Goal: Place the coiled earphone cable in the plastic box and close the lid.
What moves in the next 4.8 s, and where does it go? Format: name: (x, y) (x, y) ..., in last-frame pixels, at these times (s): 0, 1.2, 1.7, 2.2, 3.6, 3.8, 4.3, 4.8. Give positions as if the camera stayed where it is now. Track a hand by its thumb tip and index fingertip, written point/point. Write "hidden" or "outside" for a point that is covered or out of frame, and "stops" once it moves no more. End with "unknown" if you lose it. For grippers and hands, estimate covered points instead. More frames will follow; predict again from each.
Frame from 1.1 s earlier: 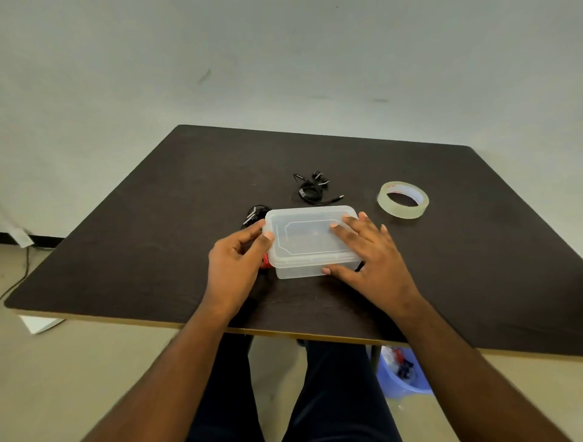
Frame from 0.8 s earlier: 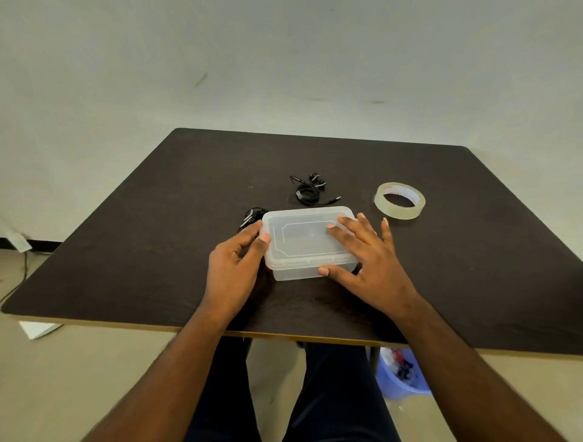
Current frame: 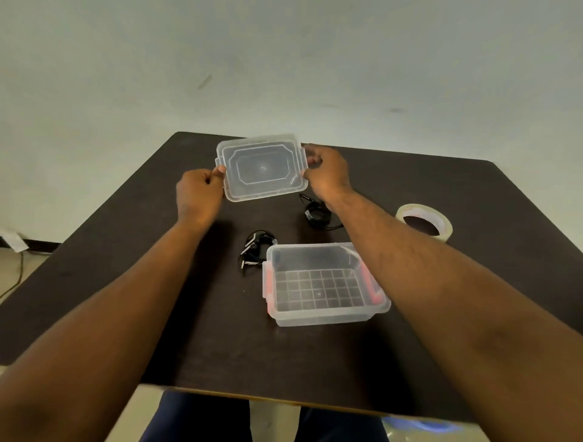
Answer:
clear plastic lid: (262, 168) (256, 222) (256, 222) (256, 222) (269, 161) (319, 198) (332, 284) (331, 290)
coiled black cable: (257, 247) (258, 208) (307, 266) (297, 284) (297, 280) (297, 280) hidden hidden
coiled black earphones: (317, 212) (344, 185) (351, 258) (318, 278) (325, 288) (325, 288) hidden hidden
left hand: (218, 165)/(218, 195) (254, 197)/(253, 192) (298, 244)/(301, 231) (301, 258)/(292, 259) (242, 171)/(233, 154) (263, 203)/(267, 184) (254, 273)/(280, 261) (270, 298)/(279, 273)
right hand: (307, 174)/(307, 146) (343, 180)/(350, 184) (346, 246)/(351, 257) (314, 293)/(341, 306) (311, 154)/(304, 160) (395, 156)/(359, 175) (372, 262)/(365, 243) (372, 268)/(368, 261)

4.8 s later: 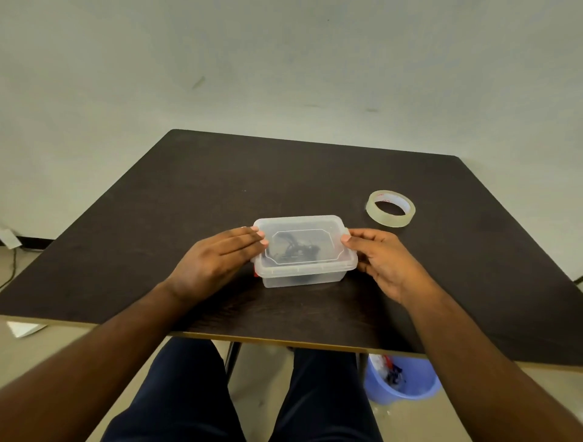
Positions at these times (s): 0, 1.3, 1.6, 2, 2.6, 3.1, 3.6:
clear plastic lid: (303, 243) (322, 200) (399, 147) (436, 142) (442, 139) stops
clear plastic box with red latches: (304, 259) (322, 222) (394, 167) (432, 156) (438, 151) stops
roll of clear tape: (390, 209) (390, 209) (390, 209) (390, 209) (390, 209) (404, 207) (461, 188)
orange-handled scissors: (352, 245) (352, 245) (352, 245) (352, 245) (352, 245) (351, 253) (382, 200)
left hand: (257, 261)/(264, 241) (281, 200)/(281, 181) (359, 140)/(364, 130) (405, 136)/(408, 135) (398, 189)/(390, 188) (365, 272)/(364, 244) (413, 185)/(383, 186)
right hand: (342, 238)/(339, 233) (363, 192)/(355, 204) (433, 144)/(429, 160) (463, 136)/(463, 146) (409, 178)/(409, 172) (401, 219)/(403, 228) (452, 200)/(453, 196)

